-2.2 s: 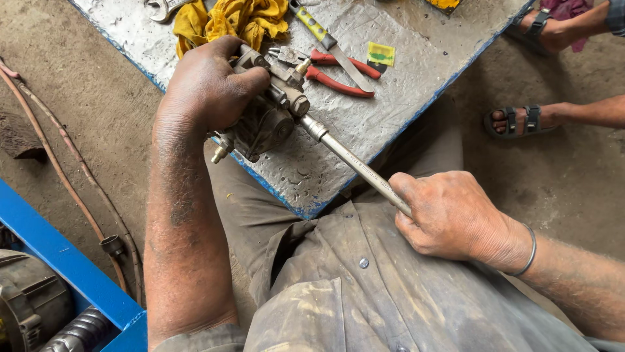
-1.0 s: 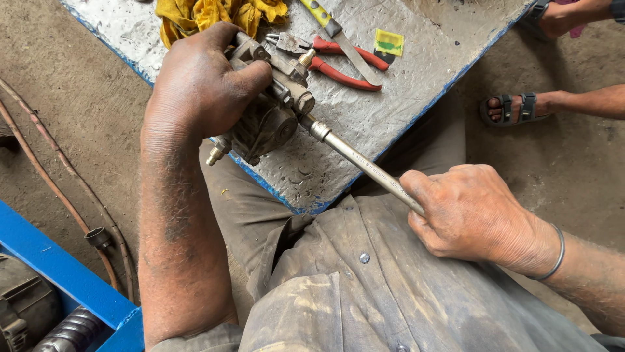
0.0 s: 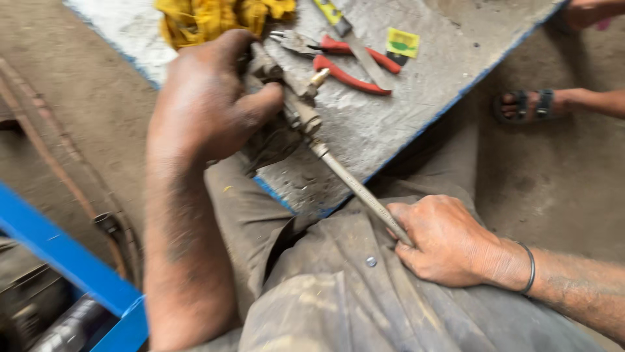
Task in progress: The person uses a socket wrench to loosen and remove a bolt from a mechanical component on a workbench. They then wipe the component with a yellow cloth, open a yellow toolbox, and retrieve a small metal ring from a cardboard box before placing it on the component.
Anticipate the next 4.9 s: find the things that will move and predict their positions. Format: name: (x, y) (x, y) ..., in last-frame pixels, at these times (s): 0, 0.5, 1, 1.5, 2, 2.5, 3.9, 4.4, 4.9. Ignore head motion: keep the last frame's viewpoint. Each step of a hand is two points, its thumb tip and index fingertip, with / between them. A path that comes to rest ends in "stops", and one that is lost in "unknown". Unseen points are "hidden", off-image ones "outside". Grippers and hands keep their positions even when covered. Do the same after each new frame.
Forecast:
grey metal valve component: (270, 112) (260, 113) (257, 102) stops
L-shaped socket wrench: (363, 194) (406, 179) (389, 149) (345, 219) (475, 81) (321, 235) (400, 113) (412, 62) (421, 25)
left hand: (274, 93)/(250, 58) (278, 80)/(223, 35) (320, 153)/(268, 71) (35, 189)/(81, 197) (303, 141)/(308, 152) (339, 140)/(339, 161) (347, 175)/(347, 162) (360, 118)/(354, 114) (357, 156)/(355, 140)
right hand: (397, 244)/(396, 228) (451, 229)/(454, 221) (417, 234)/(424, 225) (403, 258)/(405, 238) (464, 150)/(430, 183) (308, 281)/(334, 260) (402, 122)/(394, 146) (395, 95)/(390, 109) (419, 53)/(415, 35)

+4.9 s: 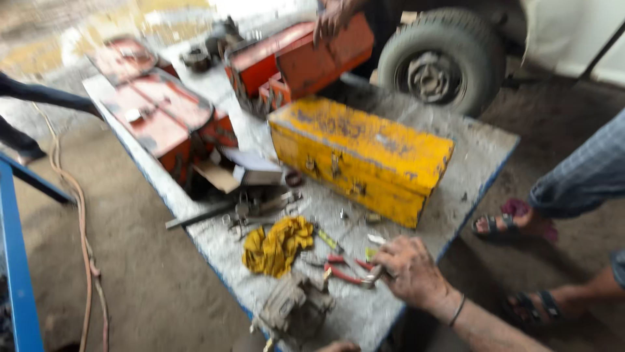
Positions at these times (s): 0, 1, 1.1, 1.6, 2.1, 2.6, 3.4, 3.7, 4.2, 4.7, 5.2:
L-shaped socket wrench: (383, 262) (396, 259) stops
yellow cloth: (277, 245) (277, 245) (277, 245) (283, 242) (378, 303) (358, 303) (351, 311) (355, 314) (362, 310) stops
steel combination wrench: (271, 223) (271, 223) (271, 223) (271, 223) (271, 223) (271, 223) (271, 223) (285, 231) (261, 234) (325, 205) (339, 242)
left hand: outside/(365, 345) (272, 318)/(269, 311) (264, 313)/(263, 306) (270, 250)/(264, 243) (387, 315)/(374, 280) (349, 288)/(364, 281) (262, 232)/(264, 226) (275, 234)/(270, 236) (257, 251)/(259, 256) (278, 246)/(280, 242) (261, 239)/(244, 240)
right hand: (379, 275)/(374, 267) (401, 276)/(401, 263) (392, 286)/(392, 273) (376, 298)/(373, 286) (369, 333)/(350, 326) (372, 334)/(376, 288) (345, 311)/(347, 280) (350, 284)/(353, 263) (319, 235)/(319, 227) (325, 195)/(321, 199) (329, 244)/(332, 247)

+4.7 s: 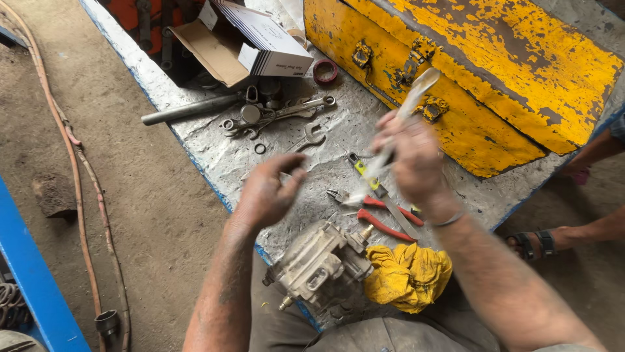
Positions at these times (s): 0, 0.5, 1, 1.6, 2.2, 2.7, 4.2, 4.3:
steel combination wrench: (393, 139) (397, 194) (392, 205) (412, 208) (414, 218) (427, 230) hidden hidden
open-ended steel wrench: (295, 150) (295, 150) (295, 150) (295, 150) (321, 158) (322, 166) (465, 267) (469, 272)
bunch of steel wrenches: (285, 112) (285, 112) (289, 126) (289, 144) (302, 149) (298, 155) (364, 176) (358, 182)
left hand: (302, 175)/(303, 165) (273, 147)/(248, 145) (253, 139)/(247, 140) (278, 170)/(260, 166) (301, 179)/(278, 174) (292, 184)/(277, 174) (373, 228)/(371, 217) (366, 233)/(362, 220)
right hand: (395, 119)/(385, 124) (381, 192)/(382, 194) (374, 205)/(372, 201) (398, 208)/(401, 193) (399, 219)/(401, 203) (406, 229)/(408, 212) (385, 190)/(364, 191) (392, 199)/(372, 194)

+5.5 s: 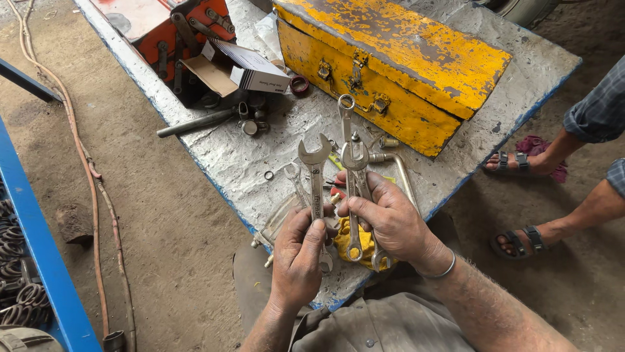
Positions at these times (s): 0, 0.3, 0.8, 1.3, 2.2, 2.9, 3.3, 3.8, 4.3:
open-ended steel wrench: (367, 203) (363, 207) (361, 212) (378, 211) (307, 141) stops
bunch of steel wrenches: (330, 196) (330, 199) (325, 202) (315, 223) (268, 235) (358, 245) (369, 254) (406, 231) (318, 283)
left hand: (320, 223)/(330, 210) (321, 225)/(332, 212) (317, 226)/(333, 216) (321, 226)/(330, 220) (277, 240)/(283, 229) (362, 276)/(361, 266) (377, 303)/(361, 280) (369, 311)/(352, 289) (344, 278)/(360, 260)
right hand: (351, 198)/(337, 180) (348, 205)/(334, 185) (344, 210)/(329, 188) (358, 202)/(350, 192) (318, 149)/(314, 140) (388, 206)/(368, 229) (377, 227)/(360, 233) (391, 212)/(383, 227) (343, 311)/(341, 281)

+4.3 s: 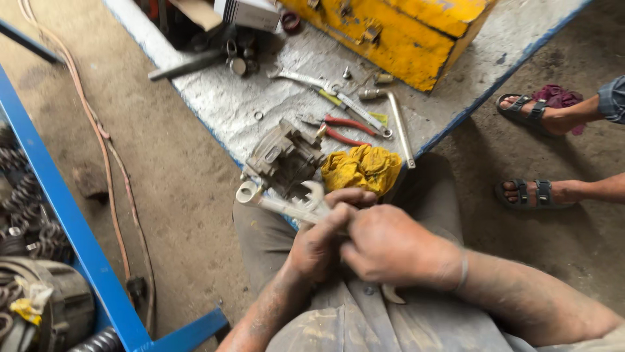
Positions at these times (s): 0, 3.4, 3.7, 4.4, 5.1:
bunch of steel wrenches: (317, 217) outside outside outside outside
yellow toolbox lid: (444, 8) hidden outside stops
left hand: (340, 210)/(360, 195) outside outside outside outside

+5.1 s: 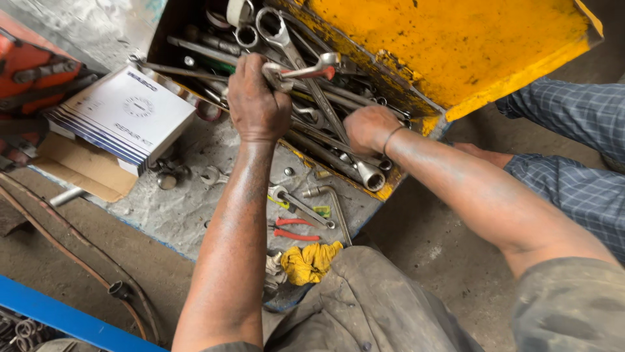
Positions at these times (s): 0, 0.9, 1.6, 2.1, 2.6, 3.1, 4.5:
bunch of steel wrenches: (281, 75) (288, 72) (300, 61) (311, 82) (297, 106) (295, 101) (295, 101)
white cardboard repair kit box: (122, 119) (122, 119) (122, 119) (122, 119) (122, 119) (122, 119) (159, 100)
bunch of small steel spanners: hidden (283, 207) (196, 211) (193, 226) stops
left hand: (271, 82)/(266, 72) (279, 71)/(272, 69) (276, 68)/(269, 61) (299, 95)/(299, 75) (325, 119)/(323, 120) (332, 111)/(333, 105) (148, 113)/(136, 112)
right hand: (360, 138)/(361, 139) (289, 220)/(293, 207) (240, 213)/(231, 197) (297, 242)/(297, 237) (316, 242)/(313, 240) (335, 230)/(331, 228) (285, 143)/(300, 123)

